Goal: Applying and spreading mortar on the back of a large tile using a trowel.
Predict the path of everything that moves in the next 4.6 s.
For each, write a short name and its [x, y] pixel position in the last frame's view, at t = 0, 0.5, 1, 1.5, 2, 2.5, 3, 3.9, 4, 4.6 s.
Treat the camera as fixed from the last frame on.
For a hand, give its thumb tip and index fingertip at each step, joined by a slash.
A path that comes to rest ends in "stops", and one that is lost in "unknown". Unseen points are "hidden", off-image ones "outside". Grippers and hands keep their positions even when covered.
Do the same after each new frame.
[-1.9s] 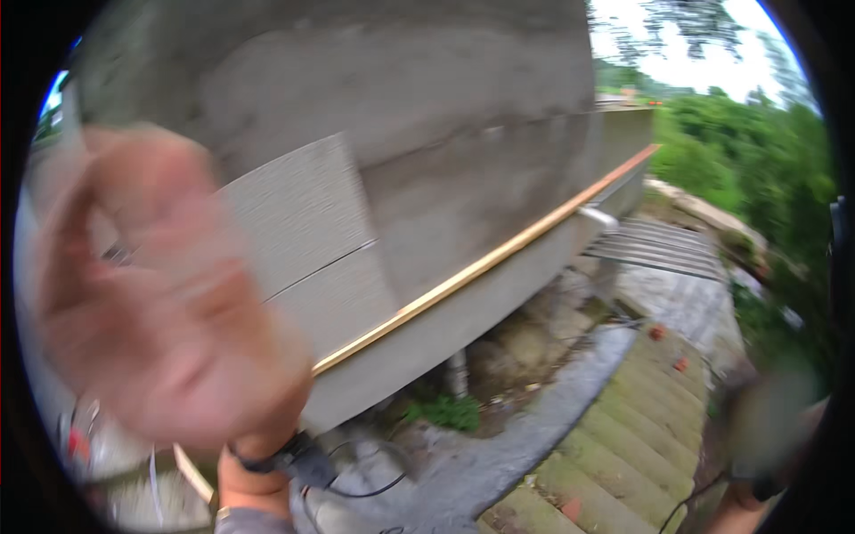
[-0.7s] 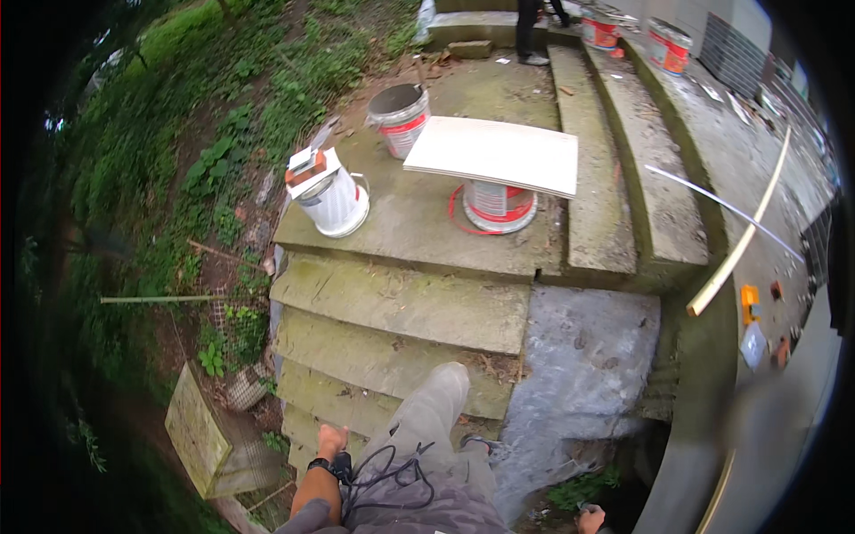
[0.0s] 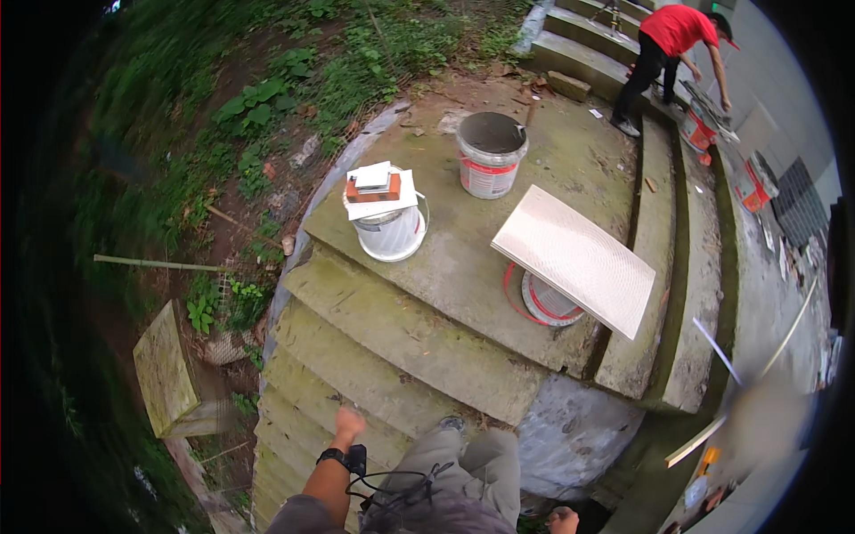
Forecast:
left hand: [364, 415]/[355, 417] [368, 436]/[357, 433] [381, 304]/[371, 306] [467, 214]/[456, 218] [490, 162]/[484, 178] [488, 164]/[486, 170] [488, 173]/[486, 179] [369, 171]/[370, 175] [371, 169]/[372, 172] [429, 117]/[430, 124]
right hand: [554, 513]/[555, 511] [572, 474]/[574, 472] [628, 365]/[625, 366] [572, 481]/[569, 488] [564, 516]/[558, 516] [564, 500]/[555, 508] [553, 446]/[548, 452] [596, 226]/[594, 231] [599, 214]/[597, 220] [574, 85]/[573, 89]

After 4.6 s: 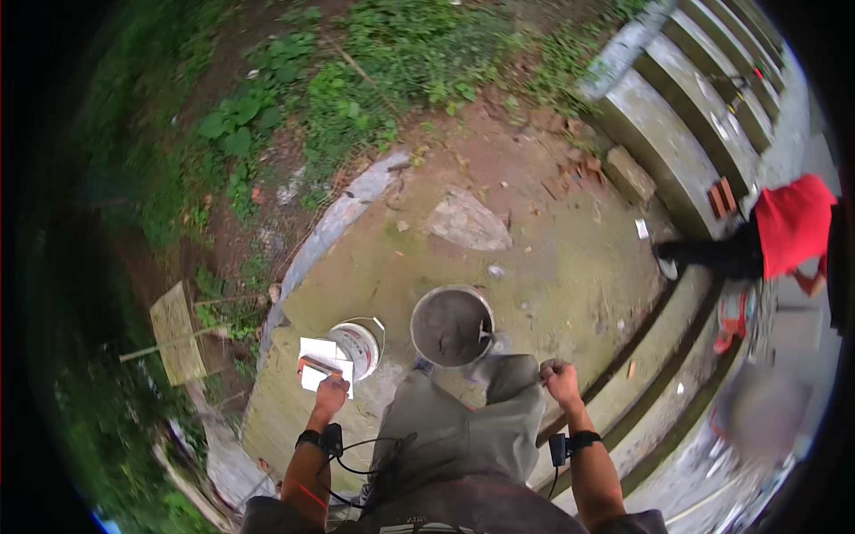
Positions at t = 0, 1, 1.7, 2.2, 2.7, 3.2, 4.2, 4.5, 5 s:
white and red mortar bucket: [452, 327] [455, 328] [477, 333] [535, 411] [546, 436] [542, 426] [533, 424] [534, 415] [539, 412]
wooden-handled steel trowel: [486, 335] [490, 328] [487, 296] [508, 384] [500, 423] [530, 377] [513, 378] [545, 385] [538, 417]
left hand: [346, 384]/[346, 388] [445, 349]/[443, 352] [500, 338]/[501, 347] [541, 416]/[550, 403] [550, 433]/[559, 428] [550, 423]/[559, 419] [535, 424]/[545, 421] [555, 425]/[562, 423] [566, 426]/[571, 421]
right hand: [546, 368]/[541, 371] [496, 326]/[509, 329] [501, 274]/[483, 270] [507, 362]/[497, 364] [504, 416]/[499, 420] [540, 378]/[536, 375] [522, 386]/[519, 383] [553, 392]/[551, 389] [538, 434]/[535, 427]

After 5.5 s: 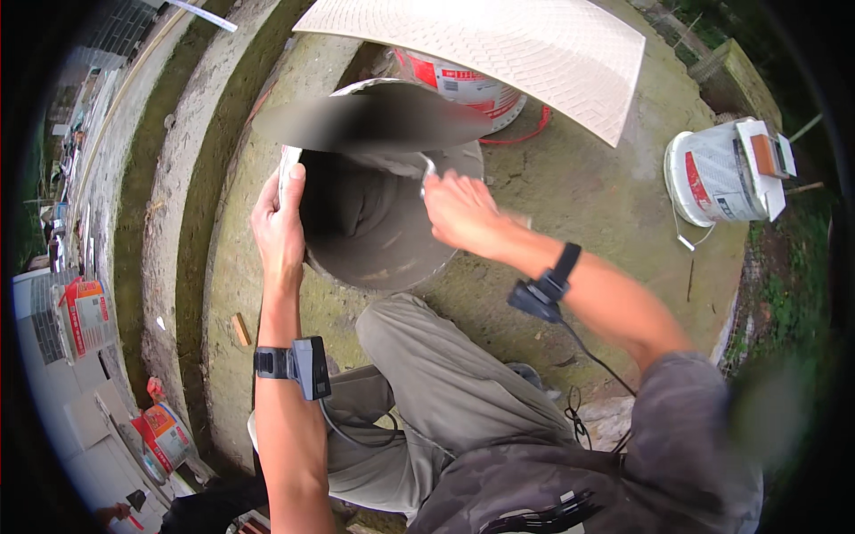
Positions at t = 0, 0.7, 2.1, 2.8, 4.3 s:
white and red mortar bucket: [382, 187] [387, 186] [424, 205] [388, 196] [353, 178]
wooden-handled steel trowel: [417, 166] [407, 219] [446, 233] [435, 273] outside
left hand: [298, 171]/[290, 171] [333, 218]/[316, 179] [420, 262]/[393, 210] [362, 230]/[334, 189] [293, 196]/[278, 175]
right hand: [436, 204]/[443, 199] [385, 239]/[393, 229] [451, 257]/[456, 251] [452, 290]/[462, 300] [581, 23]/[587, 2]

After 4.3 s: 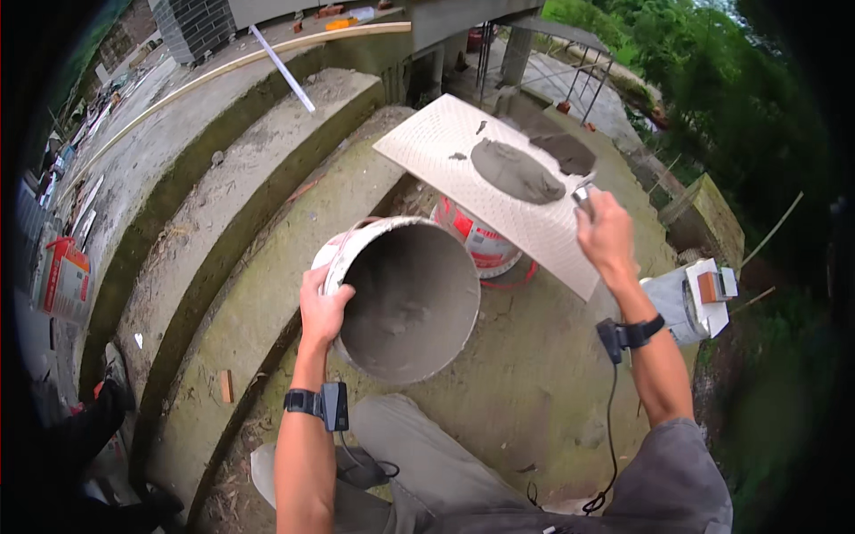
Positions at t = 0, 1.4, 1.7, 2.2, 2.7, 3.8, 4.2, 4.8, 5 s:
white and red mortar bucket: [398, 294] [435, 320] [429, 319] [405, 308] [387, 299] [386, 293] [385, 288] [396, 292] [400, 304]
wooden-handled steel trowel: [574, 171] [425, 341] [421, 364] [429, 355] [504, 280] [428, 345] [420, 343] [525, 366] [498, 312]
left hand: [348, 292]/[335, 268] [412, 357]/[403, 315] [400, 353]/[389, 312] [368, 321]/[353, 288] [340, 297]/[329, 273] [326, 295]/[318, 281] [318, 284]/[312, 270] [340, 290]/[327, 274] [384, 307]/[362, 283]
right hand: [584, 218]/[591, 203] [429, 357]/[429, 355] [428, 372]/[434, 375] [453, 379]/[457, 385] [551, 321]/[556, 332] [460, 367]/[470, 360] [455, 369]/[466, 361] [544, 410]/[554, 401] [531, 356]/[539, 344]

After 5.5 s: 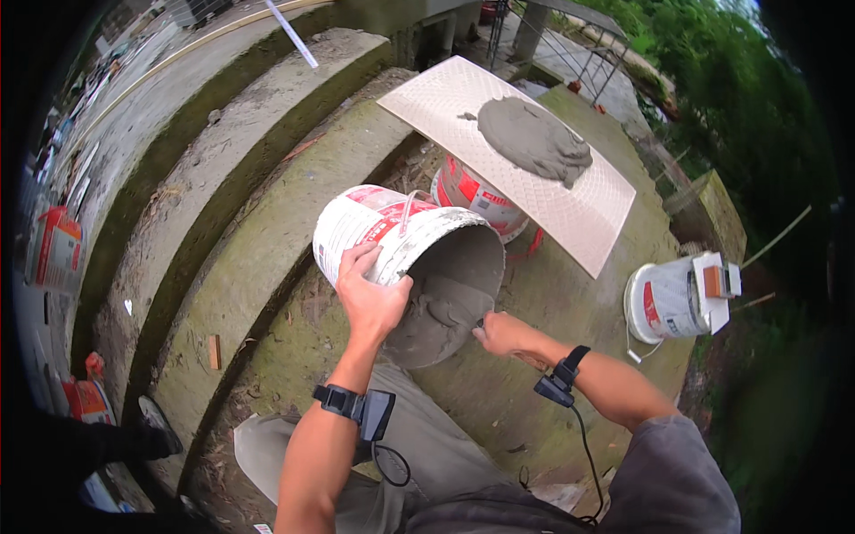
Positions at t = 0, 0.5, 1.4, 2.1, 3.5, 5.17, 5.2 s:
white and red mortar bucket: [412, 267] [420, 270] [385, 253] [372, 257] stops
wooden-handled steel trowel: [465, 315] [438, 372] [571, 145] [544, 204] [610, 219] [503, 234] [502, 233]
left hand: [400, 277]/[380, 249] [403, 297]/[387, 267] [318, 255]/[308, 247] [300, 265]/[293, 255] stops
right hand: [481, 330]/[495, 330] [401, 345]/[410, 359] [588, 203]/[598, 202] [529, 255]/[545, 252] [626, 258]/[630, 272] [483, 284]/[501, 283] [477, 281]/[496, 280]

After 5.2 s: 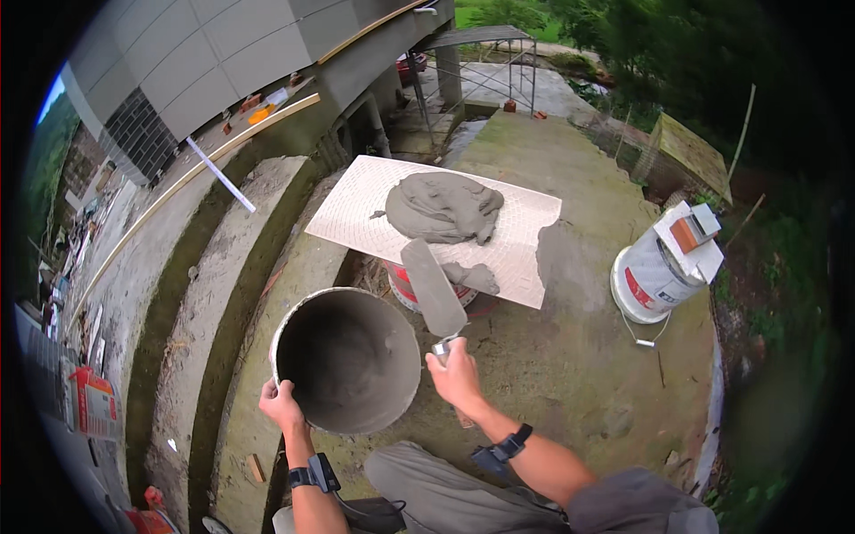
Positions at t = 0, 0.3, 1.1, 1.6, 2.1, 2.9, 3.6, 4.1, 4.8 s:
white and red mortar bucket: [346, 360] [341, 360] [346, 360] [347, 360] [344, 359] [368, 363] [373, 371] [356, 367] [343, 366]
wooden-handled steel trowel: [438, 304] [517, 347] [519, 353] [456, 313] [406, 340] [431, 351] [392, 403] [387, 393] [410, 279]
left hand: [287, 383]/[283, 376] [282, 384]/[279, 377] [288, 381]/[283, 375] [290, 383]/[285, 377] [306, 377]/[295, 374] [368, 392]/[345, 377] [357, 403]/[338, 386] [318, 388]/[304, 374] [299, 384]/[289, 378]
right hand: [431, 354]/[449, 346] [497, 391]/[513, 389] [522, 405]/[536, 400] [463, 364]/[475, 356] [450, 373]/[450, 358] [415, 365]/[417, 360] [391, 409]/[403, 413] [409, 404]/[420, 410] [454, 304]/[463, 313]

